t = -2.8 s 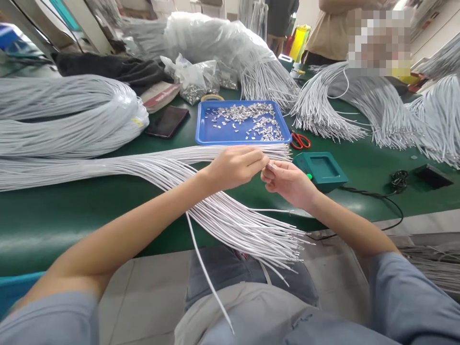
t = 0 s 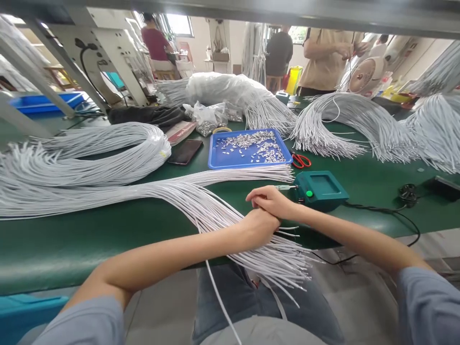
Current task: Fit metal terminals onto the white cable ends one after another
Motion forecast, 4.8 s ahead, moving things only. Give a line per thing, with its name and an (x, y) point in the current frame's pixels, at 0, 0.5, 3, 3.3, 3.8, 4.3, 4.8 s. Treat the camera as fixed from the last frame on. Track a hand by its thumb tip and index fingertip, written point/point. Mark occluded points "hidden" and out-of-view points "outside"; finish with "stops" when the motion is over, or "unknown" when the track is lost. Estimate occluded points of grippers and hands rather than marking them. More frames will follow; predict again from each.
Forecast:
white cable: hidden hidden (251, 208) (257, 200) (259, 202) stops
left hand: (271, 228)/(270, 232) (237, 178)/(235, 183) (277, 188)/(274, 196) (273, 186)/(271, 191) (271, 184)/(270, 184) stops
right hand: (256, 199)/(248, 205) (254, 213)/(245, 219) (262, 178)/(260, 184) (272, 172)/(271, 179) (268, 179)/(268, 171) (268, 181)/(267, 177) (268, 181)/(266, 173)

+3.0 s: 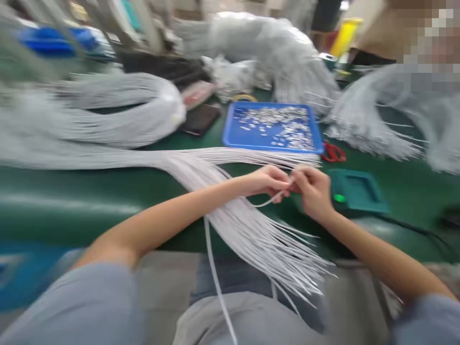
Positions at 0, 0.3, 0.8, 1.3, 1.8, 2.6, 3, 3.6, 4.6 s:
white cable: (267, 202) (277, 196) stops
left hand: (305, 188)/(298, 193) (302, 185)/(295, 188) (299, 180)/(295, 179) (300, 182)/(294, 180) (298, 183)/(294, 180) (300, 185)/(293, 181) (301, 186)/(295, 182) (301, 184)/(295, 181) (303, 181)/(297, 184)
right hand: (288, 170)/(282, 176) (304, 166)/(298, 173) (294, 172)/(296, 162) (293, 174)/(293, 169) (293, 174)/(293, 165) (295, 171)/(301, 162) (298, 176)/(301, 166) (296, 172)/(303, 165) (298, 170)/(301, 159)

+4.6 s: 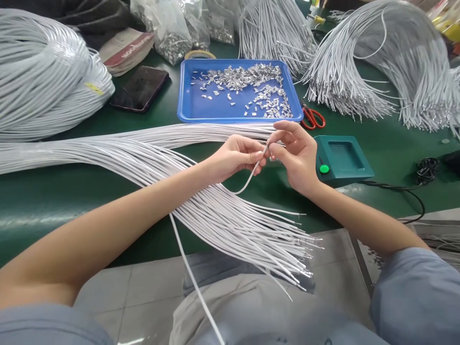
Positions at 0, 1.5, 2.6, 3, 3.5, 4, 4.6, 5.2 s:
left hand: (275, 156)/(270, 161) (271, 151)/(267, 156) (272, 154)/(269, 157) (272, 157)/(266, 158) (271, 153)/(263, 152) (273, 159)/(264, 156) (273, 158)/(266, 160) (270, 157)/(267, 164)
right hand: (268, 143)/(271, 128) (276, 143)/(269, 147) (277, 145)/(275, 129) (277, 151)/(262, 142) (279, 149)/(268, 147) (270, 147)/(271, 155) (267, 145)/(267, 153) (267, 148)/(268, 157)

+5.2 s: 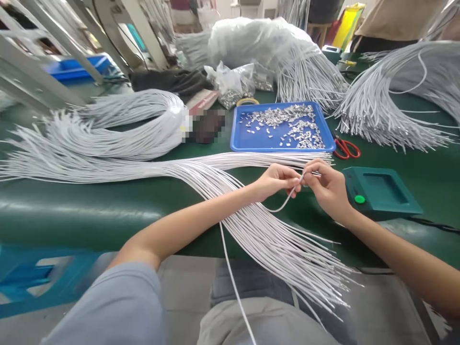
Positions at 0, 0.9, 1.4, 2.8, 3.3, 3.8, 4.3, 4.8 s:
white cable: (283, 204) (284, 199) (281, 194) (286, 205) (287, 204) (286, 207) (286, 206) hidden
left hand: (307, 181)/(303, 185) (312, 174)/(307, 181) (313, 176)/(304, 184) (303, 186)/(303, 176) (305, 186)/(304, 178) (305, 187)/(304, 177) (303, 186)/(301, 176) (315, 252)/(308, 232)
right hand: (303, 172)/(304, 180) (315, 164)/(311, 160) (308, 168)/(299, 173) (322, 185)/(322, 183) (322, 183)/(325, 187) (324, 174)/(326, 170) (342, 164)/(336, 167) (301, 184)/(291, 191)

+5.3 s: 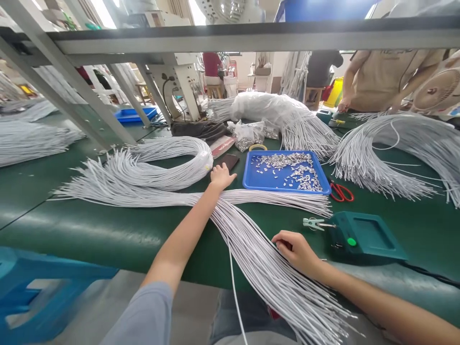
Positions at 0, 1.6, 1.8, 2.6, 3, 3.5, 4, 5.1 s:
black smartphone: (227, 163) hidden (235, 168) (230, 169) (230, 170) (229, 167) (233, 167) (236, 170)
right hand: (279, 242)/(272, 247) (281, 279)/(279, 285) (281, 282)/(282, 289) (279, 280)/(277, 289) (279, 281)/(274, 287) (278, 278)/(274, 286) (278, 278)/(275, 285) (278, 271)/(268, 273)

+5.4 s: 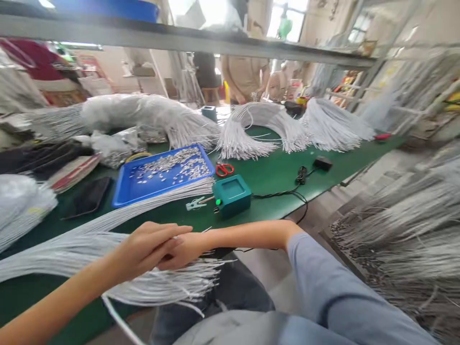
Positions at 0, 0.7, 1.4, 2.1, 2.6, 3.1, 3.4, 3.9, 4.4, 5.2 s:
white cable: hidden (162, 241) (167, 240) (168, 240) (170, 239) (170, 238) stops
left hand: (177, 238)/(191, 231) (166, 207)/(169, 213) (170, 213)/(176, 217) (172, 215)/(178, 216) (175, 217)/(179, 217) (174, 214)/(178, 215) (176, 216)/(177, 216) (175, 217)/(179, 217) stops
right hand: (156, 271)/(150, 273) (173, 213)/(166, 210) (174, 212)/(168, 200) (175, 209)/(173, 208) (171, 209)/(179, 201) (179, 205)/(179, 199) (174, 207)/(178, 197) (180, 209)/(174, 196) (171, 210)/(174, 198) (177, 206)/(184, 202)

